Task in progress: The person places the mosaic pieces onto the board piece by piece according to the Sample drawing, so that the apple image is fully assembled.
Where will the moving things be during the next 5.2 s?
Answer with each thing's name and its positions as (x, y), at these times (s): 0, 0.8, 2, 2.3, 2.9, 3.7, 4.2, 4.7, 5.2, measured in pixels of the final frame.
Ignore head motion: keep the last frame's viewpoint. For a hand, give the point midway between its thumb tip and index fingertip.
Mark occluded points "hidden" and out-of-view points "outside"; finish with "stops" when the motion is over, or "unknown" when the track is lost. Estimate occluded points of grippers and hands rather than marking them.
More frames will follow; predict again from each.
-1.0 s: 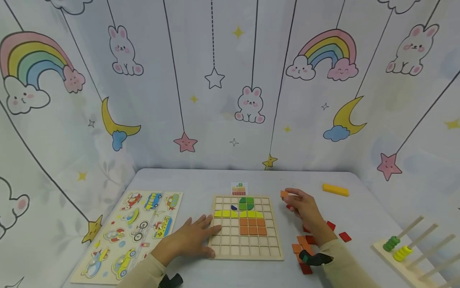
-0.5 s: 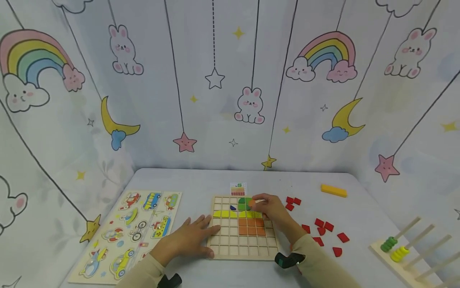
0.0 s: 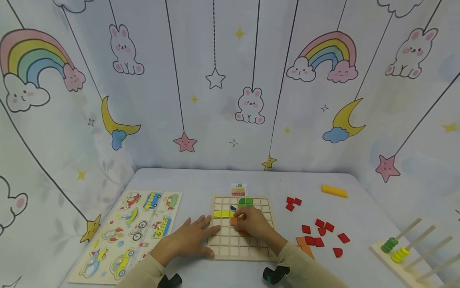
orange square tile: (300, 240) (300, 240) (303, 244) (307, 231) (267, 204) (234, 231) stops
right hand: (234, 223) (303, 219) (304, 245) (306, 230) (267, 206) (233, 233) (270, 223) (318, 258) (318, 270)

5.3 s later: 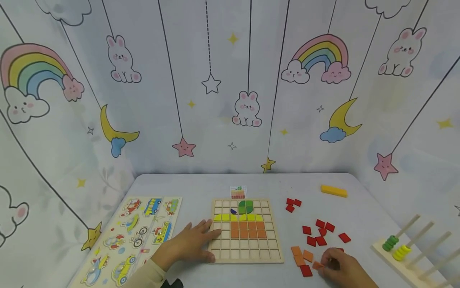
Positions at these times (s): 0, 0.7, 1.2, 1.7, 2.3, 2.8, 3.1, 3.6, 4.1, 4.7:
orange square tile: (318, 266) (275, 217) (229, 225) stops
orange square tile: (296, 251) (296, 251) (296, 251) (296, 251) (296, 251) (301, 243) (299, 220) (274, 199) (237, 213) (225, 233)
right hand: (320, 268) (276, 214) (228, 223) (229, 222) (298, 237) (302, 243) (301, 218) (277, 200) (239, 213) (225, 235)

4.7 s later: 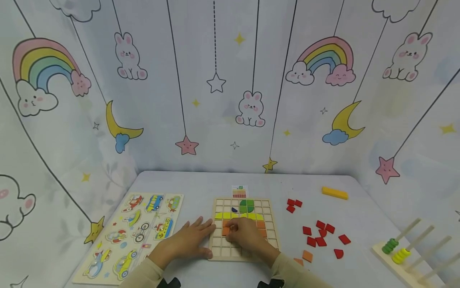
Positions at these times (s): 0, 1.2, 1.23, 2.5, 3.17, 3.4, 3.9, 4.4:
orange square tile: (308, 256) (308, 256) (308, 257) (263, 199) (222, 218) (219, 222) stops
right hand: (226, 234) (308, 259) (309, 258) (266, 200) (222, 219) (220, 224) (245, 212) (297, 254)

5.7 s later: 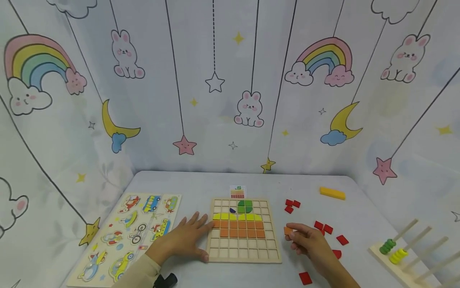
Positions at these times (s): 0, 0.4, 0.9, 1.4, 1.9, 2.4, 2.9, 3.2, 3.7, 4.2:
orange square tile: (287, 231) (283, 228) (242, 221) (217, 231) stops
red square tile: (296, 204) (296, 204) (296, 204) (296, 204) (296, 204) (296, 204) (296, 202) (296, 202) (302, 196) (279, 191)
right hand: (290, 229) (284, 226) (242, 221) (217, 233) (221, 231) (299, 204) (299, 202) (297, 203) (302, 194) (281, 192)

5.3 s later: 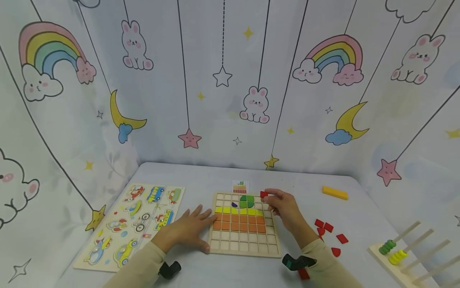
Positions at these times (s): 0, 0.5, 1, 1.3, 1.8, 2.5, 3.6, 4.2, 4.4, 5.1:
red square tile: (264, 194) (262, 197) (230, 221) (217, 232) stops
red square tile: (290, 206) (290, 206) (290, 206) (290, 206) (290, 206) (290, 206) (292, 198) (235, 219) (228, 230) (225, 235)
right hand: (267, 194) (265, 197) (231, 221) (218, 235) (219, 235) (296, 199) (288, 200) (237, 220) (227, 232) (233, 226)

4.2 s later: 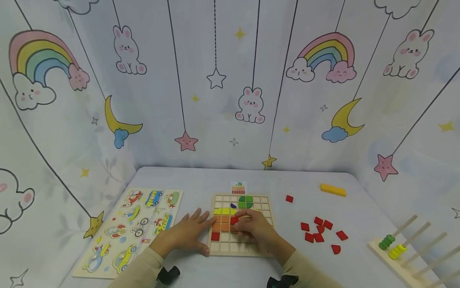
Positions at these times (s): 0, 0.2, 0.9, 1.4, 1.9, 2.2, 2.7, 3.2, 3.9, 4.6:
red square tile: (234, 220) (227, 231) (225, 236) stops
red square tile: (290, 198) (290, 198) (290, 198) (290, 198) (290, 197) (293, 193) (257, 207) (237, 227) (234, 236) (234, 236)
right hand: (236, 221) (227, 233) (232, 227) (295, 190) (291, 198) (289, 196) (256, 208) (236, 229) (232, 239) (345, 219)

